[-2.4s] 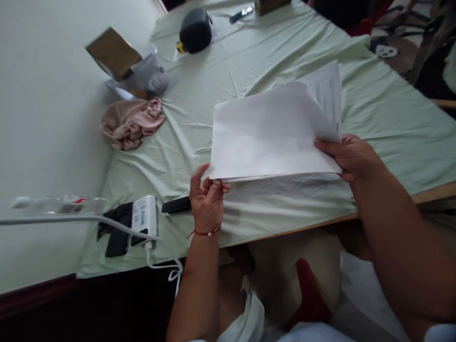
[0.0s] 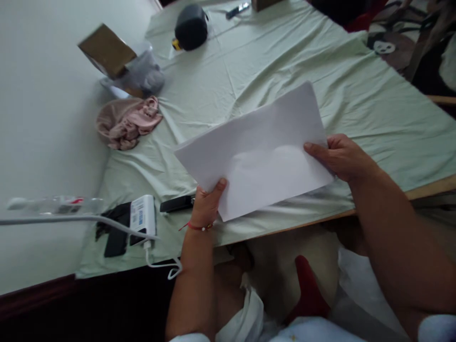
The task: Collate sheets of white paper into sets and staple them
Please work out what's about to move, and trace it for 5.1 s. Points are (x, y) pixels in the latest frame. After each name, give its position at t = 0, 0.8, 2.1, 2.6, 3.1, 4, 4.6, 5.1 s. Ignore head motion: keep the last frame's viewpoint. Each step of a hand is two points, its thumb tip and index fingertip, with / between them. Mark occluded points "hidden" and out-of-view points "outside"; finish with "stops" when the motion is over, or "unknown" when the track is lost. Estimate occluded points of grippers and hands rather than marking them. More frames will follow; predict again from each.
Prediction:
stack of white paper sheets: (261, 156) (265, 160) (263, 146) (271, 144) (267, 142) (244, 149) (239, 162) (241, 158)
black stapler: (178, 203) (178, 203) (178, 203) (178, 203) (178, 203) (178, 203) (183, 202) (189, 201)
left hand: (226, 177)/(219, 169) (213, 175)/(212, 172) (223, 176)/(218, 179) (239, 190)/(238, 195) (242, 200)/(232, 206) (197, 198)/(193, 197) (170, 202)/(171, 196) (183, 200)/(188, 190)
right hand: (298, 147)/(306, 153) (298, 159)/(307, 160) (300, 157)/(303, 154) (302, 157)/(308, 151) unknown

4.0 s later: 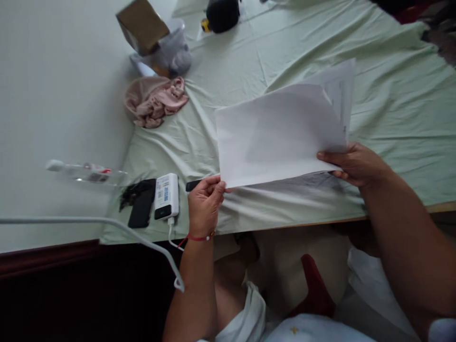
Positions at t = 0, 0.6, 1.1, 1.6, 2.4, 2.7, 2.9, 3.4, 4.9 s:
stack of white paper sheets: (282, 136) (270, 150) (272, 146) (270, 149) (313, 137) (309, 145) (318, 140) (324, 136) (312, 139)
black stapler: (194, 186) (206, 185) stops
left hand: (227, 180)/(221, 179) (197, 182)/(198, 176) (208, 182)/(212, 173) (212, 182)/(215, 174) (260, 174)/(254, 173) unknown
right hand: (312, 160)/(327, 155) (299, 168)/(310, 168) (296, 166)/(307, 168) (296, 164)/(300, 167) (343, 158)/(351, 157) (347, 150)/(352, 154) (352, 148)/(358, 151) (354, 147)/(360, 151) (346, 153)/(350, 155)

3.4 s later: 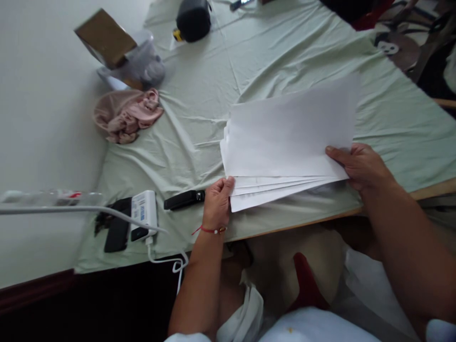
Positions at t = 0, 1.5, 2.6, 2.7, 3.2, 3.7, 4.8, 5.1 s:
stack of white paper sheets: (291, 143) (279, 147) (282, 151) (279, 142) (280, 163) (267, 148) (262, 144) (254, 143)
left hand: (238, 176)/(232, 187) (224, 168)/(226, 170) (234, 175)/(227, 171) (232, 178)/(225, 171) (237, 184)/(228, 180) (226, 174)/(225, 171) (238, 181)/(232, 177) (231, 181)/(228, 178)
right hand: (320, 151)/(326, 154) (312, 158)/(317, 159) (317, 155)/(327, 141) (318, 155)/(328, 140) (307, 163)/(314, 154) unknown

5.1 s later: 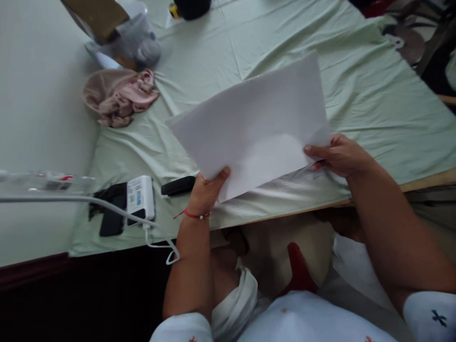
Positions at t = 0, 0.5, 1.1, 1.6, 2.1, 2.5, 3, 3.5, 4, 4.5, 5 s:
stack of white paper sheets: (255, 129) (257, 134) (255, 137) (269, 116) (253, 138) (242, 147) (239, 146) (250, 139) (262, 131) (274, 123) (275, 145)
black stapler: (180, 185) (180, 185) (180, 185) (180, 185) (180, 185) (189, 183) stops
left hand: (231, 167)/(227, 165) (231, 173)/(233, 194) (222, 178)/(220, 197) (205, 169)/(206, 178) (162, 178)/(160, 173) (180, 179)/(183, 170) (186, 181)/(192, 172) (185, 180)/(192, 171) (174, 171)/(184, 163) (224, 160)/(222, 162) (240, 163)/(237, 163)
right hand: (302, 150)/(307, 148) (294, 151)/(304, 156) (294, 158)/(299, 161) (299, 148)/(319, 146) (281, 158)/(295, 159) (270, 162)/(280, 162) (268, 161)/(277, 162) unknown

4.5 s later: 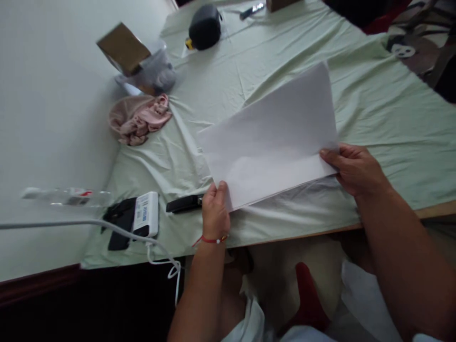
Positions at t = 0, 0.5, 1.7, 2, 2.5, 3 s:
stack of white paper sheets: (274, 143) (276, 163) (281, 144) (285, 139) (288, 140) (287, 145)
left hand: (225, 179)/(224, 179) (241, 182)/(238, 180) (232, 174)/(230, 180) (235, 175)/(234, 181) (244, 177)/(233, 191) (238, 176)/(233, 183)
right hand: (314, 153)/(320, 154) (324, 155)/(323, 158) (320, 142)/(325, 147) (323, 140)/(332, 144) (332, 145)/(340, 143) unknown

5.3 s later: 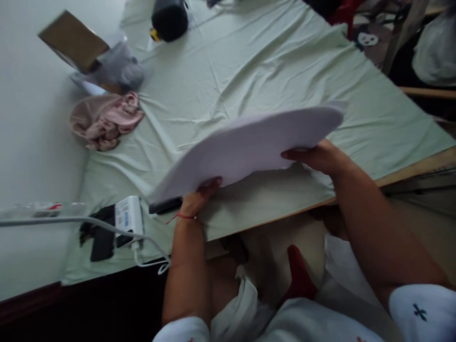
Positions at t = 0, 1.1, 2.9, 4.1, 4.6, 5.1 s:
stack of white paper sheets: (251, 147) (242, 147) (233, 145) (228, 148) (235, 140) (259, 137)
black stapler: (169, 202) (169, 202) (169, 202) (190, 197) (187, 198) (187, 198)
right hand: (283, 155)/(287, 144) (285, 135)/(294, 143) (261, 169)/(276, 162) (257, 166)/(265, 164) (266, 153)/(275, 148) (288, 153)/(302, 145)

